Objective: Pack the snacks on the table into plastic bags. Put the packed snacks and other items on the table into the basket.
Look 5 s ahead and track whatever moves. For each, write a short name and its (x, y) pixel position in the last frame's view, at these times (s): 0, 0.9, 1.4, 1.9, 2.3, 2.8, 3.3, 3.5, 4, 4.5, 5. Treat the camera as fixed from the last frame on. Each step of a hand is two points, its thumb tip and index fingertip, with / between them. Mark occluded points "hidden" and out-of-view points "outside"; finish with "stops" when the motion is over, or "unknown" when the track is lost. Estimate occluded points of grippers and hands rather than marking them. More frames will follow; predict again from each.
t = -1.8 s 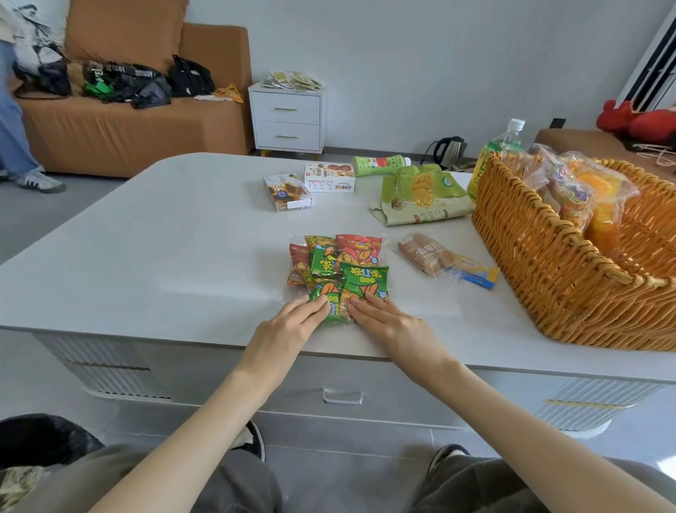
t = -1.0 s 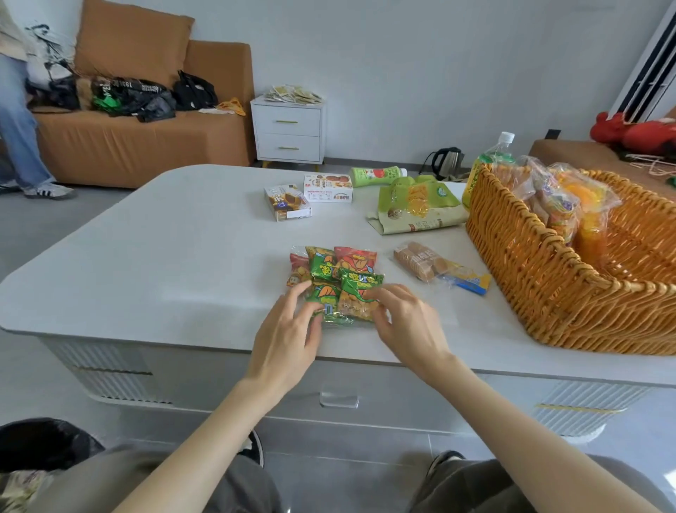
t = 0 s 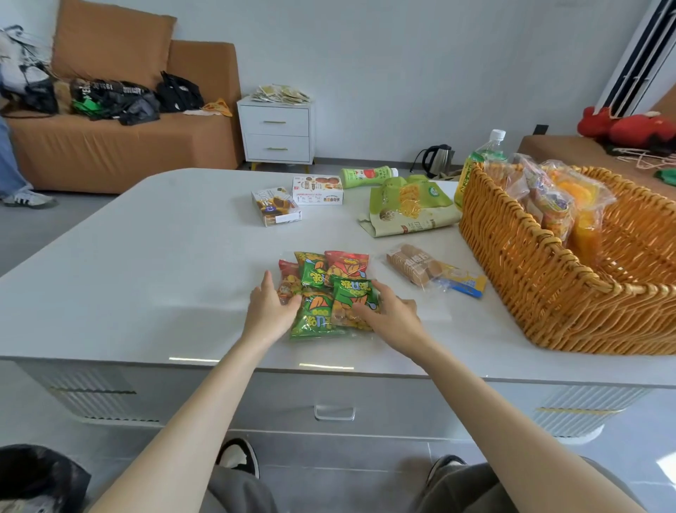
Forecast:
clear bag of red and green snack packets: (327, 293) (344, 298) (396, 247) (593, 156) outside (546, 238) (541, 237) (549, 237) (566, 236) stops
clear packet of brown biscuits: (414, 265) (414, 265) (414, 265) (414, 265) (414, 265) (414, 265) (414, 265) (414, 265) (414, 265) (419, 263) (392, 273)
yellow and blue snack packet: (462, 281) (462, 281) (462, 281) (462, 281) (462, 281) (462, 281) (462, 281) (462, 281) (462, 281) (442, 274) (419, 245)
left hand: (301, 292)/(266, 273) (330, 282)/(320, 265) (361, 230)/(339, 215) (571, 110)/(496, 103) (565, 197)/(548, 176) (520, 209)/(516, 187) (528, 185)/(514, 187) (524, 191)/(513, 184) (418, 230)/(414, 212) (425, 263)/(403, 242) (383, 270)/(375, 250)
right hand: (354, 303)/(371, 279) (379, 317)/(357, 285) (428, 213)/(440, 189) outside outside (569, 210)/(568, 187) (558, 224)/(549, 213) (575, 208)/(564, 200) (501, 227)/(475, 213) (452, 282)/(450, 274) (422, 242)/(427, 229)

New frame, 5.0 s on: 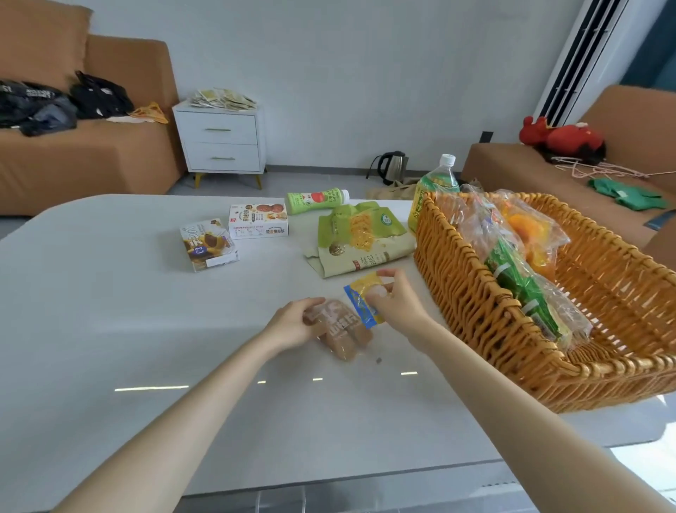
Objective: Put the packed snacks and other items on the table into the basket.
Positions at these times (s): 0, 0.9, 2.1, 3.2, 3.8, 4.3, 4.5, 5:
green cracker pouch: (361, 239) (354, 233) (254, 331) (237, 370) (352, 245) outside outside (637, 312)
yellow and blue snack packet: (369, 296) (353, 324) stops
left hand: (330, 326)/(321, 298) (309, 266)/(321, 246) (201, 250)/(202, 264) (178, 285)/(168, 280) (287, 199)/(259, 146) (597, 206)/(585, 166) (559, 274)/(544, 265) (545, 274)/(518, 270)
right hand: (371, 293)/(376, 274) (341, 258)/(356, 258) (315, 275)/(300, 266) (283, 293)/(278, 258) (350, 189)/(367, 196) outside outside (590, 270)/(553, 257)

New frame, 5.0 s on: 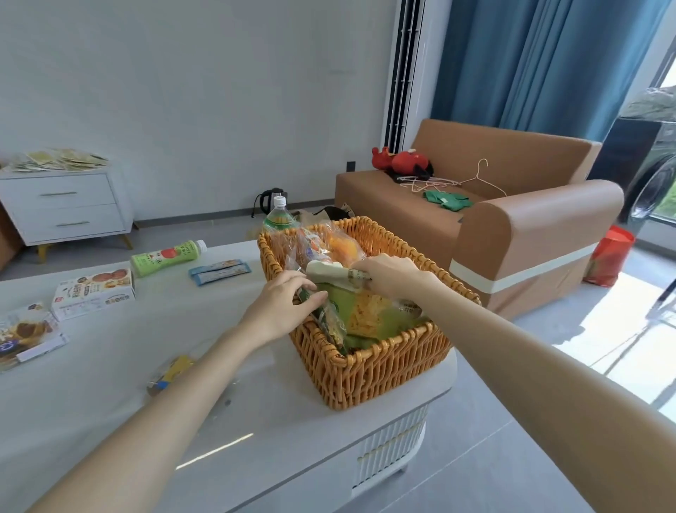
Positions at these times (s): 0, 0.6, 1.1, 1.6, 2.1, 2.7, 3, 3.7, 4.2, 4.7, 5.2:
green cracker pouch: (364, 307) (368, 298) (387, 322) (362, 298) (358, 284) stops
C2 chocolate snack box: (27, 336) (27, 336) (27, 336) (27, 336) (27, 336) (27, 336) (27, 336) (27, 336) (18, 330) outside outside
white cookie box: (93, 292) (93, 292) (93, 292) (93, 292) (93, 292) (93, 292) (93, 292) (93, 292) (92, 294) (60, 367) (81, 446)
left hand: (326, 290)/(317, 289) (326, 292)/(316, 291) (386, 328)/(345, 305) (323, 279)/(324, 276) (337, 258)/(313, 261) (295, 259)/(296, 243) (202, 298)/(205, 279) (51, 329)/(32, 314) (41, 333)/(33, 312) (6, 407)/outside (2, 509)/outside
right hand: (371, 276)/(350, 271) (379, 266)/(371, 277) (395, 294)/(385, 295) (390, 271)/(389, 248) (359, 322)/(350, 277) (353, 258)/(344, 246) (278, 272)/(266, 261) (113, 319)/(107, 299) (84, 311)/(78, 283) (51, 381)/(42, 360) (47, 475)/(59, 409)

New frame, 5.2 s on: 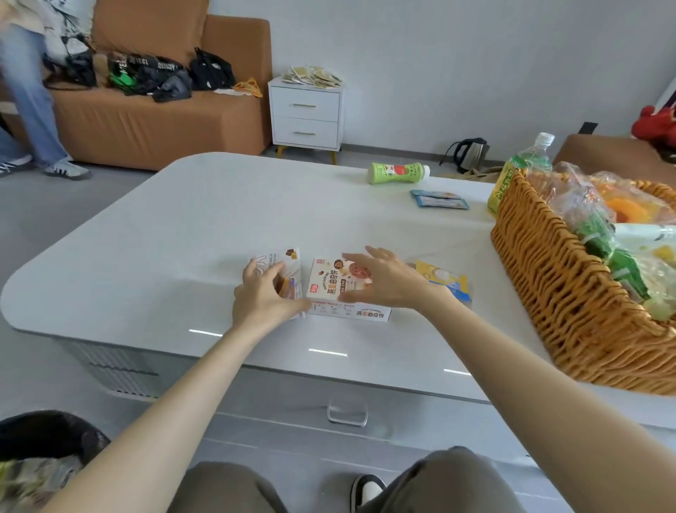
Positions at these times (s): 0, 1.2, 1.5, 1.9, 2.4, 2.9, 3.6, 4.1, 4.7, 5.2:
C2 chocolate snack box: (278, 275) (332, 280) (359, 297) (368, 289) (633, 196) outside outside outside stops
white cookie box: (349, 289) (365, 266) (359, 246) (368, 235) (667, 190) outside (620, 320) hidden hidden hidden
left hand: (310, 302)/(282, 261) (323, 297)/(321, 278) (347, 299)/(324, 239) (360, 285)/(346, 237) (582, 199)/(556, 167) outside/(653, 269) (652, 249)/(630, 261) (659, 250)/(638, 254) (601, 218)/(618, 197) (412, 245)/(419, 225)
right hand: (339, 295)/(343, 256) (359, 299)/(357, 263) (368, 310)/(384, 255) (377, 296)/(386, 248) (646, 191)/(657, 141) outside outside (663, 303)/(643, 279) outside (484, 285)/(473, 264)

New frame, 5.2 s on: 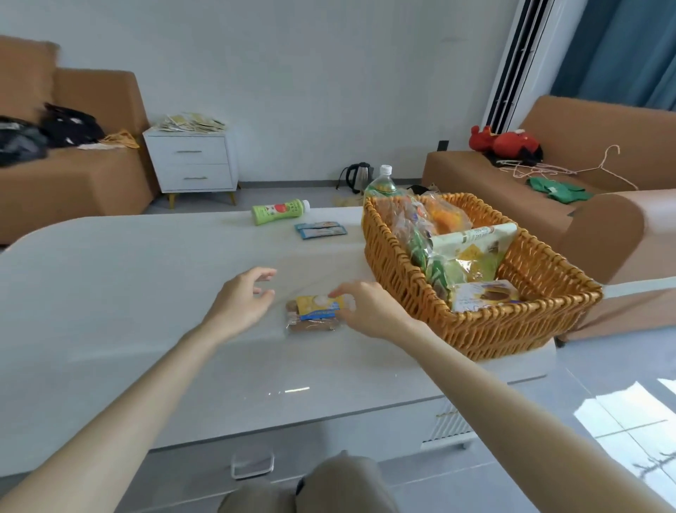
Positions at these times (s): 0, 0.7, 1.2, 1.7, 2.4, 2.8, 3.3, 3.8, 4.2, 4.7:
clear packet of brown biscuits: (312, 322) (312, 322) (312, 322) (312, 322) (312, 322) (312, 322) (312, 322) (322, 320) (313, 324) (308, 343)
yellow and blue snack packet: (319, 309) (319, 309) (319, 309) (319, 309) (319, 309) (319, 309) (319, 309) (326, 306) (325, 303) (325, 324)
blue snack sachets: (320, 230) (320, 230) (318, 230) (302, 241) (313, 250) (324, 281) (327, 360) (341, 360) (334, 365) (382, 363)
small green juice bottle: (280, 212) (280, 212) (280, 212) (281, 218) (246, 270) (246, 289) (243, 282) stops
left hand: (270, 289)/(277, 269) (269, 238)/(269, 222) (276, 215)/(274, 193) (273, 229)/(266, 219) (256, 288)/(238, 272) (258, 309)/(241, 293) (265, 327)/(262, 306) (316, 317)/(310, 295) (320, 319)/(309, 291) (325, 318)/(308, 313)
right hand: (338, 309)/(330, 292) (308, 246)/(303, 229) (313, 244)/(307, 223) (310, 241)/(307, 239) (326, 255)/(325, 260) (340, 290)/(336, 295) (333, 359)/(344, 359) (325, 359)/(335, 339) (331, 376)/(338, 359) (358, 359)/(371, 329)

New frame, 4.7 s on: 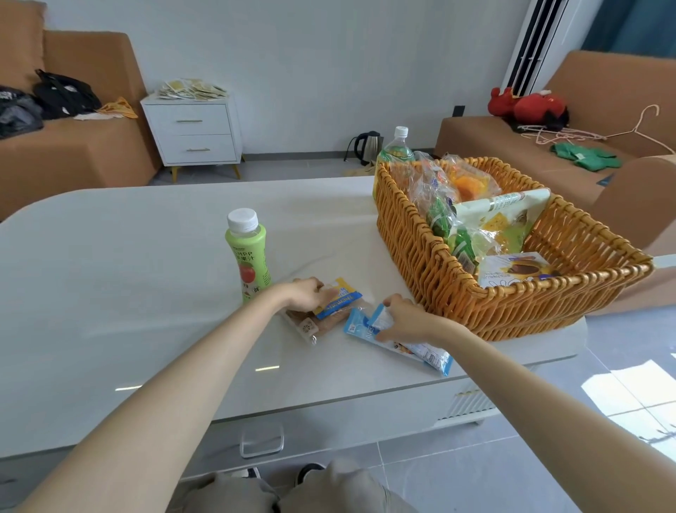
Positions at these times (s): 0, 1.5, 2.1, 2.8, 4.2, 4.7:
clear packet of brown biscuits: (320, 319) (327, 287) (535, 157) (507, 258) (502, 270) (502, 270)
yellow and blue snack packet: (338, 299) (332, 257) (529, 133) (514, 244) (531, 268) (531, 268)
blue snack sachets: (399, 341) (437, 292) (598, 206) (556, 265) hidden hidden
left hand: (337, 293)/(319, 288) (343, 270)/(320, 238) (538, 159)/(505, 120) (515, 252)/(508, 220) (497, 196)/(503, 185) (265, 236)/(242, 187)
right hand: (374, 337)/(387, 305) (402, 268)/(421, 268) (570, 194)/(569, 180) (556, 261)/(559, 249) (547, 215)/(526, 202) (400, 239)/(385, 223)

